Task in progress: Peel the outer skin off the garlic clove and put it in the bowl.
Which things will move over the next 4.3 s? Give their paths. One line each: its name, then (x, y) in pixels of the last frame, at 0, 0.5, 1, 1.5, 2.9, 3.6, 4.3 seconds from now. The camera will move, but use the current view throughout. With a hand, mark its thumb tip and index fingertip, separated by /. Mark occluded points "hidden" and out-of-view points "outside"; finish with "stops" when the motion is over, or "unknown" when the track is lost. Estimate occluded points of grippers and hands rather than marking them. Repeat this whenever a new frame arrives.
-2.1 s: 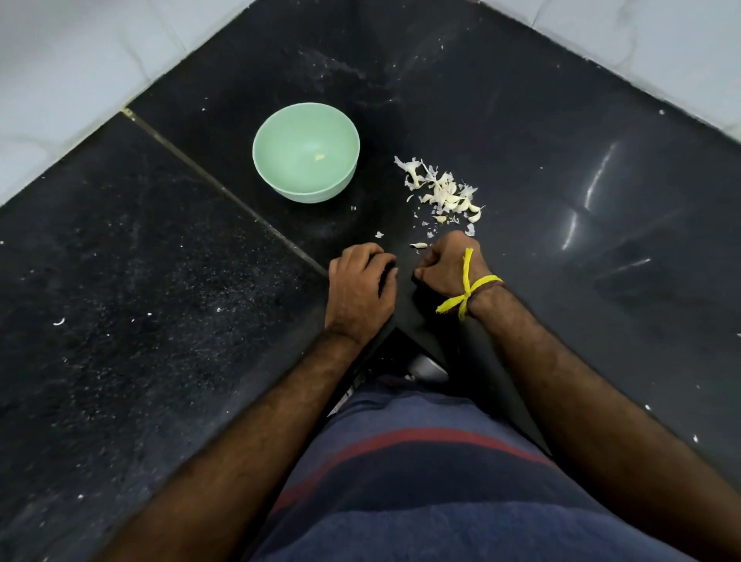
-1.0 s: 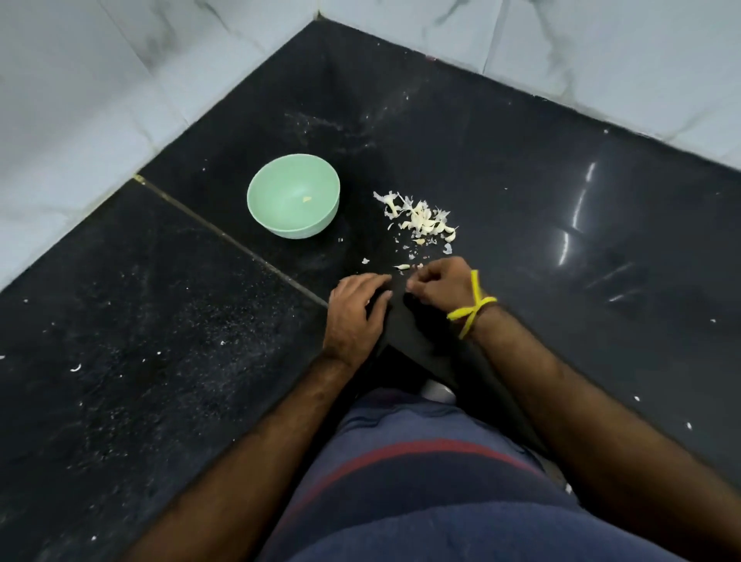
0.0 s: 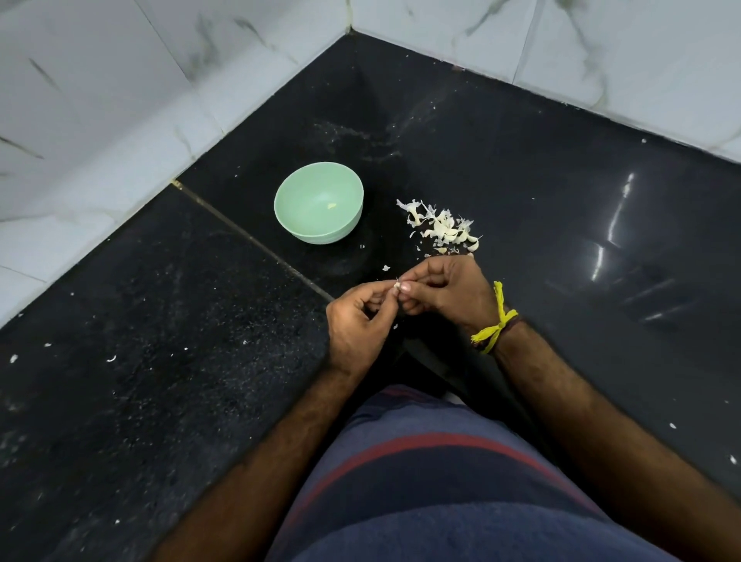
small garlic clove: (397, 285) (400, 286) (405, 288) (410, 279) (403, 255) (399, 259) (398, 271)
left hand: (392, 290)/(394, 281) (390, 286)/(393, 287) (395, 288)/(400, 301) (401, 283)/(410, 281) (386, 261)/(391, 271) (389, 265)/(392, 259) (388, 276)/(391, 272)
right hand: (401, 288)/(402, 286) (403, 287)/(405, 286) (409, 291)/(410, 287) (417, 284)/(411, 279) (406, 264)/(401, 249) (404, 268)/(402, 257) (402, 275)/(400, 265)

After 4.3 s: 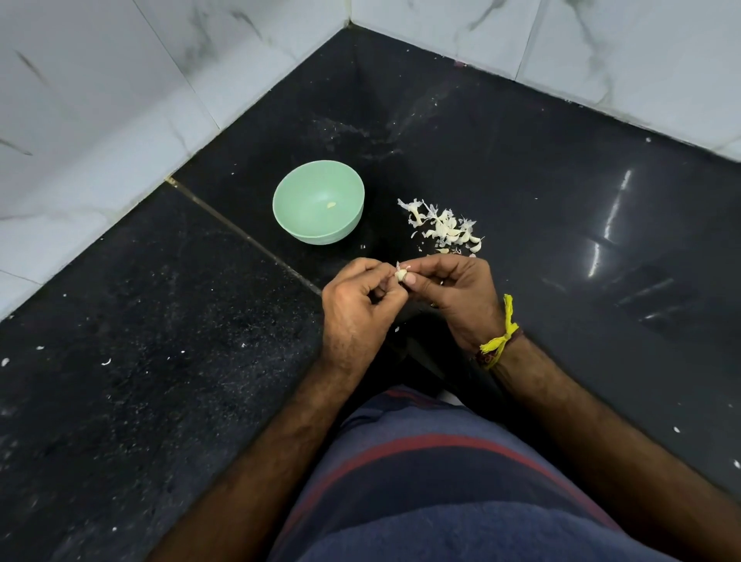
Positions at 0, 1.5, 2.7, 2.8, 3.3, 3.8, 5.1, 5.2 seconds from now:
small garlic clove: (401, 275) (395, 270) (405, 275) (408, 274) (418, 264) (381, 221) (326, 200) (326, 200)
left hand: (391, 279)/(394, 275) (398, 279)/(395, 272) (395, 272)/(396, 265) (396, 273)/(397, 264) (383, 274)/(384, 273) (377, 278)/(373, 287) (401, 279)/(395, 273) (394, 277)/(390, 271)
right hand: (405, 279)/(403, 268) (401, 277)/(400, 269) (407, 279)/(411, 269) (409, 276)/(413, 267) (424, 266)/(424, 262) (382, 218)/(381, 214) (464, 245)/(459, 242) (443, 258)/(439, 256)

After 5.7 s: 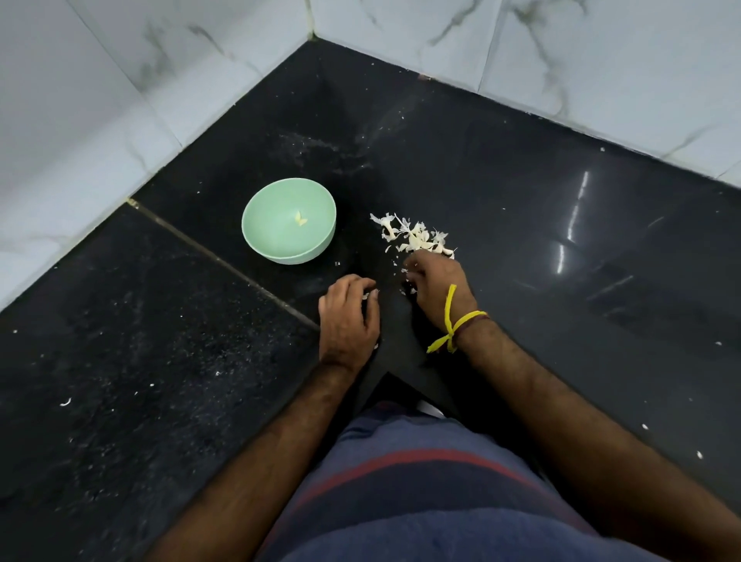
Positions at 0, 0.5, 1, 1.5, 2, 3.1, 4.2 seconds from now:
slender garlic clove: (405, 271) (405, 289) (403, 316) hidden hidden (403, 294) (394, 283)
left hand: (371, 294)/(370, 287) (363, 313)/(370, 307) (369, 309)/(374, 303) (381, 312)/(374, 302) (381, 311)/(372, 302) (396, 296)/(397, 290) (385, 279)/(396, 287)
right hand: (415, 273)/(408, 267) (408, 293)/(406, 295) (406, 318)/(406, 315) (407, 312)/(403, 317) (404, 309)/(405, 299) (409, 303)/(405, 294) (396, 288)/(398, 277)

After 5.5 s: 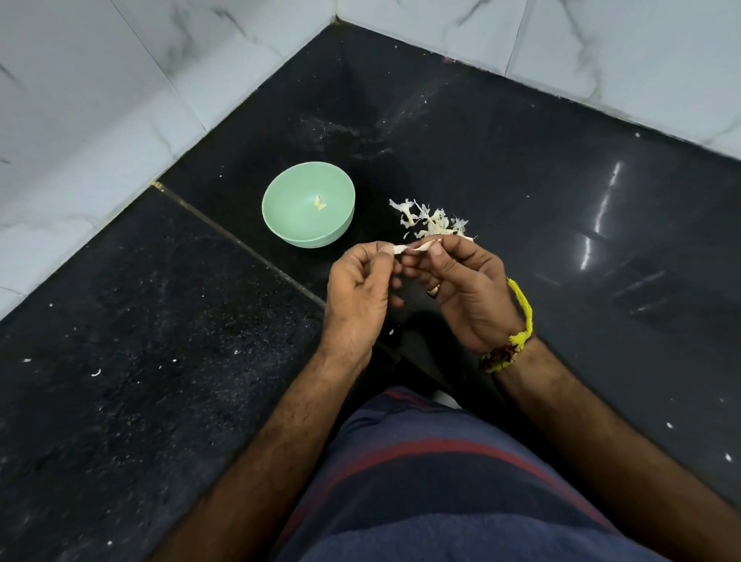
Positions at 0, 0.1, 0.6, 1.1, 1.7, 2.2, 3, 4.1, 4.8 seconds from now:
slender garlic clove: (423, 247) (420, 247) (412, 255) (418, 262) (406, 259) (412, 257) (372, 244) (294, 220) (294, 220)
left hand: (386, 248)/(398, 254) (379, 244)/(391, 243) (398, 263)/(402, 258) (411, 268)/(417, 262) (406, 265)/(401, 266) (391, 263)/(394, 275) (374, 280)/(368, 287) (368, 280)/(375, 268) (385, 277)/(387, 278)
right hand: (430, 250)/(414, 248) (426, 251)/(414, 248) (417, 257)/(410, 252) (421, 266)/(407, 265) (411, 265)/(406, 251) (420, 261)/(406, 258) (381, 244)/(376, 241) (473, 229)/(461, 223) (441, 243)/(441, 244)

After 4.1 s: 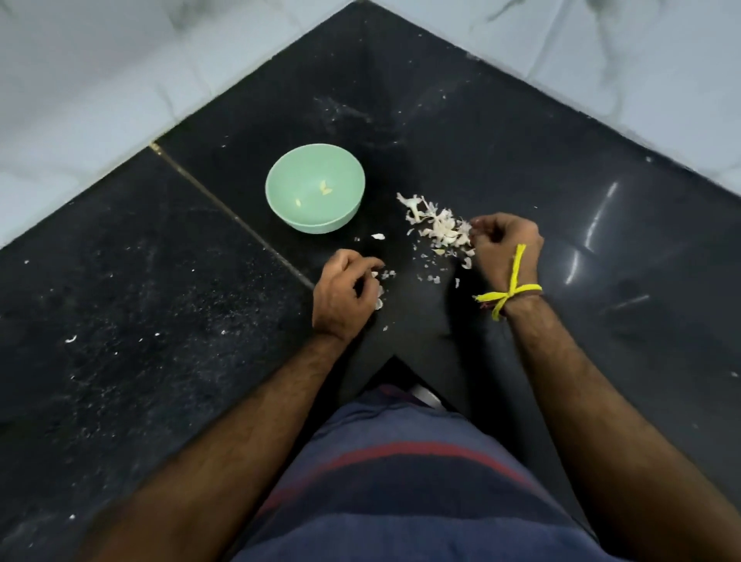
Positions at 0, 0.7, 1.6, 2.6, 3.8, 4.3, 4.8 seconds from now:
pale garlic clove: hidden (444, 241) (419, 297) hidden hidden hidden (421, 292)
left hand: (368, 273)/(377, 262) (386, 272)/(387, 273) (396, 289)/(387, 291) (377, 289)/(382, 280) (375, 296)/(388, 284) (373, 293)/(385, 280) (387, 286)/(395, 274)
right hand: (480, 234)/(468, 226) (445, 244)/(445, 245) (425, 298)/(425, 297) (409, 289)/(412, 284) (424, 301)/(423, 298) (420, 291)/(419, 283) (422, 290)/(426, 295)

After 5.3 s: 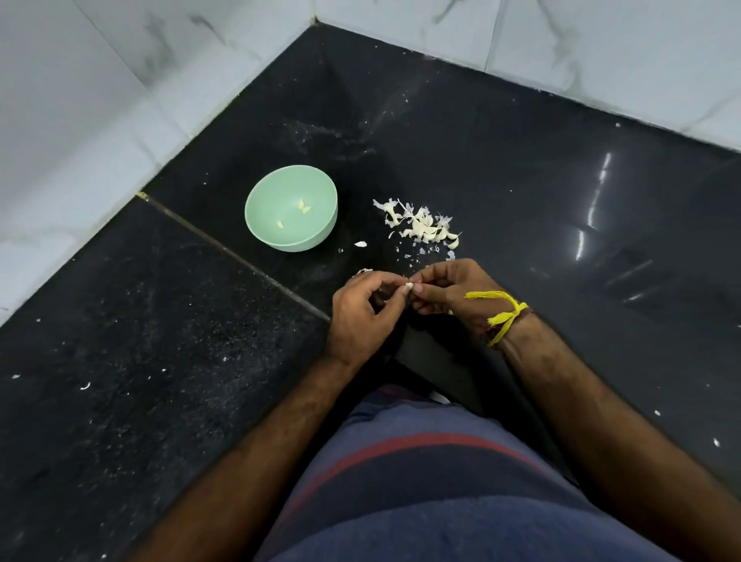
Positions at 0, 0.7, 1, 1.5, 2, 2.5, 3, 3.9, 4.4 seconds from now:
pale garlic clove: (410, 285) (393, 266) (389, 259) (398, 257) (398, 261) (397, 270) (398, 273) (389, 274) (390, 274)
left hand: (401, 285)/(402, 284) (386, 265)/(389, 272) (382, 259)/(384, 272) (384, 261)/(389, 271) (386, 260)/(388, 254) (388, 272)/(389, 274) (391, 270)/(399, 275) (389, 272)/(398, 279) (383, 272)/(392, 279)
right hand: (411, 289)/(409, 288) (401, 266)/(400, 265) (396, 262)/(392, 248) (405, 259)/(394, 254) (402, 266)/(388, 261) (398, 275)/(396, 266) (399, 275)/(398, 268) (396, 273)/(390, 270) (395, 274)/(392, 264)

